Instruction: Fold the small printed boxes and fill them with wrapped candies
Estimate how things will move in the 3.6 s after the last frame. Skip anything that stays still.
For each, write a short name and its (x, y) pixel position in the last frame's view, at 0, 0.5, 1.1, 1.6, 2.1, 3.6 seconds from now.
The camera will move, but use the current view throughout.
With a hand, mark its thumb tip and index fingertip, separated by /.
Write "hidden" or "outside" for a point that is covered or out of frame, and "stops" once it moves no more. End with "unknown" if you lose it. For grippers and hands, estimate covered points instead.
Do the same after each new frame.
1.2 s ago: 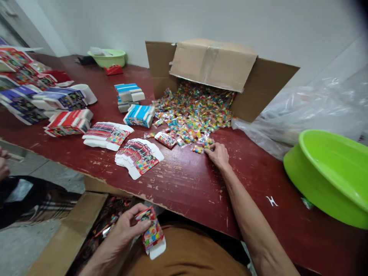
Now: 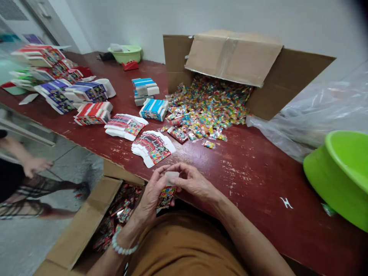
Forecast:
small printed candy box: (167, 193) (165, 193) (155, 195) hidden hidden hidden
small printed candy box: hidden hidden hidden (158, 154) (160, 153) (175, 163)
left hand: (168, 174)/(169, 167) (158, 165)/(176, 166) (159, 171)/(168, 165) (141, 172)/(134, 161) (150, 163)/(141, 154) (179, 165)/(181, 162)
right hand: (168, 179)/(167, 174) (163, 179)/(164, 182) (157, 190)/(155, 185) (165, 154)/(173, 144) (173, 145)/(175, 146) (178, 159)/(177, 153)

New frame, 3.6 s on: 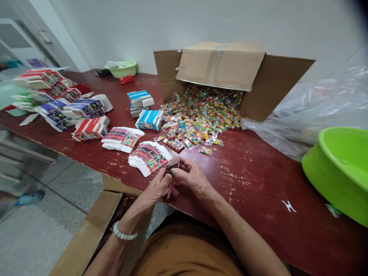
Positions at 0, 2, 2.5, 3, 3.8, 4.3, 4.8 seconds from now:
small printed candy box: (171, 173) (170, 180) (174, 181) (173, 188) (171, 189) (171, 190) (171, 192)
left hand: (174, 176)/(177, 172) (183, 182)/(185, 184) (175, 175)/(160, 164) (172, 173)/(171, 170) (173, 176)/(174, 177) (167, 173)/(182, 180) (169, 174)/(180, 187)
right hand: (172, 170)/(172, 164) (171, 175)/(175, 162) (175, 168)/(175, 162) (174, 168)/(176, 165) (173, 171)/(173, 172) (171, 173)/(171, 176) (170, 175)/(172, 178)

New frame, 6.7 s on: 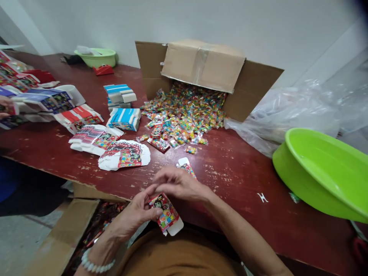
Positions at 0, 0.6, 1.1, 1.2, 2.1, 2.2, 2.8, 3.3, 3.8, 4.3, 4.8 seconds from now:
small printed candy box: (164, 212) (143, 213) (155, 201) (154, 201) (150, 209) (153, 209) (142, 211) hidden hidden hidden hidden
small printed candy box: (187, 169) (187, 169) (187, 169) (187, 169) (187, 169) (187, 169) (187, 169) (170, 203) (173, 213) (166, 197) (153, 216)
wrapped colorful candy: (191, 150) (193, 153) (161, 191) (156, 192) hidden hidden hidden hidden hidden hidden hidden
left hand: (164, 212)/(168, 186) (148, 218)/(153, 202) (167, 205)/(165, 190) (165, 204)/(163, 190) (145, 177)/(165, 179) (145, 177)/(165, 175) (143, 188)/(151, 180) (136, 205)/(135, 194) (179, 208)/(173, 207) (163, 199)/(168, 174) (168, 223)/(174, 206)
right hand: (159, 183)/(156, 182) (192, 155)/(192, 154) (163, 193)/(151, 184) (164, 189)/(155, 176) (154, 195)/(152, 196) (155, 189)/(155, 194) (148, 206)/(146, 194) (182, 225)/(172, 215) (194, 196)/(186, 194) (185, 197)/(176, 195) (168, 197)/(156, 192)

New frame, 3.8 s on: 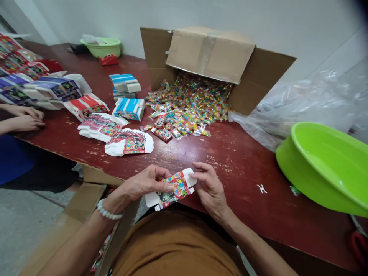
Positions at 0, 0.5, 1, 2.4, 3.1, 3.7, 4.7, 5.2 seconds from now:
small printed candy box: (173, 189) (167, 174) (153, 186) (161, 174) (160, 184) (164, 181) (154, 211) (154, 186)
wrapped colorful candy: hidden hidden hidden hidden hidden (205, 132) hidden (183, 152)
left hand: (178, 189)/(173, 189) (164, 179)/(169, 159) (168, 200)/(174, 187) (165, 173)/(149, 159) (164, 170)/(158, 161) (161, 163)/(173, 180) (148, 213)/(148, 207) (161, 190)/(162, 179)
right hand: (193, 181)/(186, 177) (185, 180)/(176, 178) (168, 178)/(157, 172) (169, 163)/(173, 150) (167, 166)/(168, 168) (170, 166)/(169, 166) unknown

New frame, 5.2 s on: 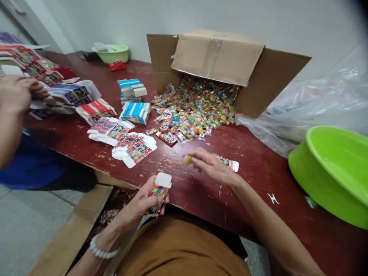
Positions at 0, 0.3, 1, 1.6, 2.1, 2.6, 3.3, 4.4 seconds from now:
small printed candy box: (158, 197) (166, 193) (160, 203) (157, 204) (160, 208) hidden hidden hidden
small printed candy box: (226, 163) (226, 163) (226, 163) (226, 163) (226, 163) (221, 164) (164, 192) (167, 206)
wrapped colorful candy: (188, 160) (172, 184) hidden hidden hidden hidden hidden hidden
wrapped colorful candy: hidden hidden hidden hidden hidden hidden (202, 136) (176, 185)
left hand: (165, 197)/(167, 186) (174, 201)/(174, 185) (159, 176)/(170, 184) (158, 175)/(174, 177) (163, 180)/(176, 181) (107, 190)/(101, 181) (178, 193)/(176, 188) (178, 199)/(177, 188)
right hand: (192, 158)/(185, 155) (171, 179)/(172, 173) (165, 187)/(161, 188) (161, 188)/(162, 192) (163, 194)/(161, 196) (221, 174)/(226, 158) (196, 141)/(197, 131) (177, 179)/(173, 174)

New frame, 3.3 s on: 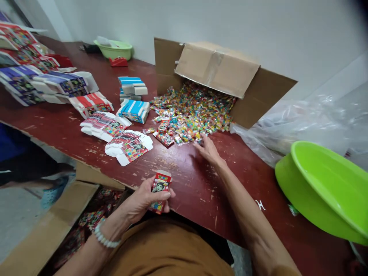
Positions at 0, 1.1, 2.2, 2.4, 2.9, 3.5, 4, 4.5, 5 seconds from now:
small printed candy box: (159, 192) (162, 206) (153, 198) (154, 197) (154, 199) (150, 200) (150, 197) (151, 195) (145, 195)
wrapped colorful candy: (199, 141) (171, 186) hidden hidden hidden hidden hidden hidden hidden
left hand: (173, 195)/(171, 190) (173, 200)/(171, 190) (157, 177)/(161, 177) (156, 177)/(160, 175) (148, 171)/(166, 170) (153, 173)/(163, 175) (149, 171)/(162, 180) (151, 170)/(162, 173) (150, 172)/(158, 172)
right hand: (193, 145)/(195, 135) (173, 180)/(169, 175) (161, 182)/(167, 166) (160, 184)/(160, 184) (159, 183)/(159, 189) (154, 185)/(153, 184) (153, 182)/(149, 179) (151, 177)/(154, 180) (151, 177)/(154, 182)

